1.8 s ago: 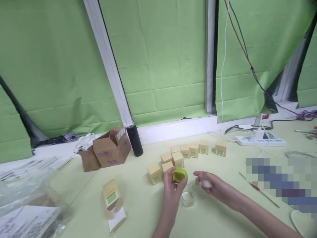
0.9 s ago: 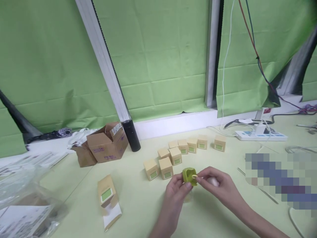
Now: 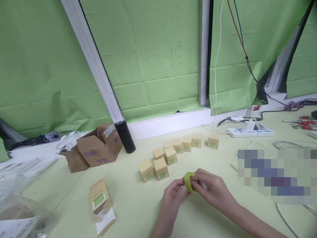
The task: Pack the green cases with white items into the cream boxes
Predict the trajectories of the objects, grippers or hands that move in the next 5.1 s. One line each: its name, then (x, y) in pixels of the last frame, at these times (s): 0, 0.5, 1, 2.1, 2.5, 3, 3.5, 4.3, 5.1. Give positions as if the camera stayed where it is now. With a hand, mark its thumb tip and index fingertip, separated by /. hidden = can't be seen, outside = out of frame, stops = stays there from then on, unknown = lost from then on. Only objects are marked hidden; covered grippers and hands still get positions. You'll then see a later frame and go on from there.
green case lid with loop: (189, 182) (187, 190) (190, 197) (184, 197) (188, 202) (190, 203) (184, 197) (190, 187) (188, 194)
small white item: (205, 187) (204, 189) (206, 195) (190, 193) (193, 198) (194, 199) (190, 196) hidden hidden
clear case base: (174, 199) (174, 199) (174, 199) (174, 199) (174, 199) (174, 199) (174, 199) (182, 198) (187, 207)
cream box with green label: (100, 198) (100, 198) (100, 198) (100, 198) (100, 198) (100, 198) (100, 198) (100, 198) (108, 197)
left hand: (189, 187)/(190, 182) (190, 192)/(187, 193) (187, 194)/(181, 193) (186, 183)/(196, 186) (187, 188)/(195, 191) (191, 192)/(194, 194) (185, 186)/(193, 195) (191, 210)/(186, 190) (111, 187)/(92, 185)
right hand: (193, 181)/(190, 185) (192, 202)/(186, 180) (192, 210)/(187, 188) (192, 199)/(180, 184) (197, 203)/(181, 195) (196, 204)/(182, 197) (191, 203)/(175, 193) (192, 196)/(183, 178) (192, 204)/(181, 185)

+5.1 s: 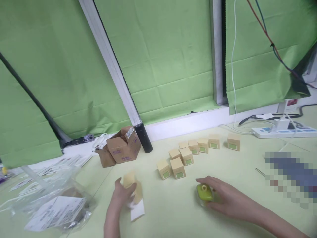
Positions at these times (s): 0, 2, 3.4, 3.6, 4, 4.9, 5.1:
cream box with green label: (133, 188) (191, 184) (204, 191) (204, 190) (205, 191) (191, 174) (191, 171)
left hand: (134, 180)/(120, 177) (189, 179)/(190, 172) (208, 204)/(197, 180) (208, 202)/(198, 180) (208, 202)/(197, 179) (193, 179)/(173, 150) (191, 176)/(175, 151)

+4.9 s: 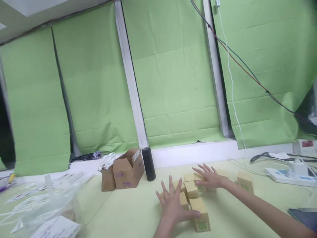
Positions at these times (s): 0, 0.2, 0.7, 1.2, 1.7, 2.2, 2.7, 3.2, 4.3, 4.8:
cream box with green label: (200, 214) (200, 212) (197, 208) (197, 208) (199, 208) (183, 237) (166, 199) (167, 203) (171, 193) (178, 195)
cream box with green label: (165, 197) (164, 196) (167, 202) (165, 195) (165, 192) (165, 192) (164, 186) hidden hidden (178, 182)
cream box with green label: (183, 201) (182, 198) (180, 200) (180, 200) (177, 194) (178, 198) (178, 198) (179, 198) (183, 193) (192, 190)
cream box with green label: (192, 189) (192, 189) (192, 189) (192, 189) (191, 190) (190, 198) (190, 198) (190, 197) (193, 193) (203, 189)
cream box with green label: (189, 178) (189, 178) (189, 178) (184, 180) (183, 182) (183, 182) (183, 182) (186, 181) (186, 179) (195, 178)
cream box with green label: (200, 184) (199, 183) (197, 182) (194, 180) (194, 182) (194, 182) (194, 182) (195, 181) (197, 178) (205, 177)
cream box with green label: (211, 186) (209, 183) (203, 185) (203, 184) (215, 176) stops
cream box with green label: (223, 175) (223, 175) (223, 175) (223, 175) (223, 180) (213, 198) (200, 197) (202, 197) (204, 193) (215, 191)
cream box with green label: (245, 183) (245, 183) (245, 183) (245, 183) (242, 184) (229, 206) (213, 201) (214, 200) (218, 196) (227, 192)
left hand: (201, 221)/(180, 180) (200, 217)/(182, 182) (183, 187)/(179, 180) (179, 180)/(174, 175) (210, 223)/(201, 192) (186, 235)/(186, 217) (175, 210)/(163, 183) (188, 206)/(179, 182) (178, 176)/(171, 166) (183, 207)/(174, 191)
right hand: (199, 182)/(195, 169) (193, 180)/(189, 172) (191, 180)/(185, 176) (193, 174)/(189, 168) (223, 178)/(221, 166) (214, 200)/(210, 188) (204, 206)/(198, 181) (204, 204)/(193, 183) (204, 197)/(195, 176) unknown

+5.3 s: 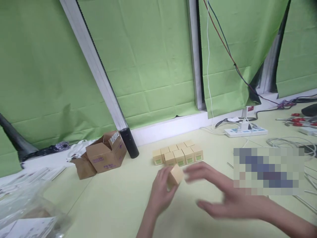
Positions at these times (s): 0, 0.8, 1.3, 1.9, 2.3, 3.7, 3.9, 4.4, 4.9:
green case lid with loop: hidden hidden (194, 170) (194, 175) (194, 180) stops
clear case base: hidden hidden (192, 177) (193, 182) (194, 187) stops
cream box with green label: (175, 177) (179, 176) (168, 168) (175, 168) (155, 167) (117, 188) stops
cream box with green label: (170, 159) (170, 159) (170, 159) (170, 159) hidden (157, 171) (162, 175) (139, 165) (148, 167)
green case with clear base: hidden hidden hidden hidden hidden (156, 170) (161, 173) (173, 182) (171, 184)
left hand: (172, 184)/(171, 168) (175, 187)/(183, 177) (166, 179)/(165, 164) (175, 171)/(178, 173) (154, 166)/(160, 168) (156, 181)/(156, 168) (160, 182)/(161, 170) (142, 167)/(139, 166) (146, 165)/(151, 166)

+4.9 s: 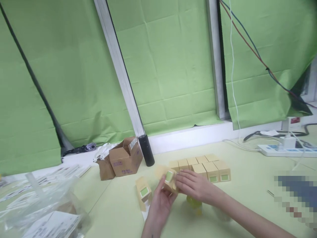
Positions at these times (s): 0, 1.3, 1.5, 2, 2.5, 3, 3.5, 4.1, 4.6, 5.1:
cream box with green label: (144, 192) (144, 192) (144, 192) (144, 192) (144, 192) (144, 192) (139, 196) (135, 199) stops
cream box with green label: (170, 179) (147, 192) stops
cream box with green label: (199, 170) (178, 184) (181, 188) (167, 184) (170, 183) (168, 181) (162, 187) stops
cream box with green label: (212, 172) (212, 172) (212, 172) (212, 172) (212, 172) (212, 172) (212, 170) (197, 172) (193, 180) (144, 189)
green case with clear base: hidden hidden hidden (196, 171) (200, 178) (205, 185) (210, 193) stops
left hand: (166, 176)/(171, 177) (171, 196)/(178, 187) (172, 198)/(181, 189) (167, 192)/(161, 178) (167, 177)/(170, 176) (160, 175)/(162, 174) unknown
right hand: (181, 187)/(174, 187) (188, 188)/(183, 189) (188, 198)/(185, 193) (197, 163)/(195, 167) (185, 186)/(173, 178) (170, 181)/(162, 181) (213, 177)/(205, 166) (202, 178)/(202, 169) (193, 181)/(189, 181) (179, 189)/(180, 193)

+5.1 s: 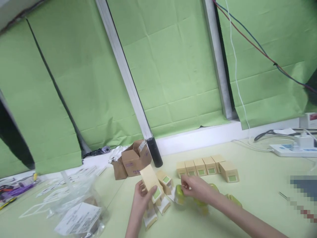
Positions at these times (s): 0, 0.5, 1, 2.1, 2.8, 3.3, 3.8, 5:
cream box with green label: (218, 161) (218, 161) (218, 161) (218, 161) (218, 161) (218, 161) (221, 163) (190, 170)
cream box with green label: (153, 185) (166, 172) (161, 171) (160, 173) (160, 173) (160, 173) hidden hidden
cream box with green label: (229, 172) (229, 172) (229, 171) (198, 171) (191, 169) (189, 170) (164, 165) (154, 173)
green case with clear base: (180, 194) (189, 203) stops
green case with clear base: hidden hidden hidden hidden (211, 159) (221, 172) (233, 187) (233, 187)
left hand: (155, 186)/(146, 181) (169, 172)/(171, 172) (163, 165)/(155, 163) (191, 182)/(196, 167) (192, 177)/(187, 163) (188, 167)/(190, 166) (167, 164)/(157, 161) (186, 179)/(190, 167)
right hand: (185, 186)/(186, 191) (177, 185)/(167, 180) (224, 168)/(212, 155) (207, 169)/(204, 172) (218, 158)/(218, 162) (207, 178)/(194, 171) (208, 158)/(204, 150) (200, 163)/(200, 166)

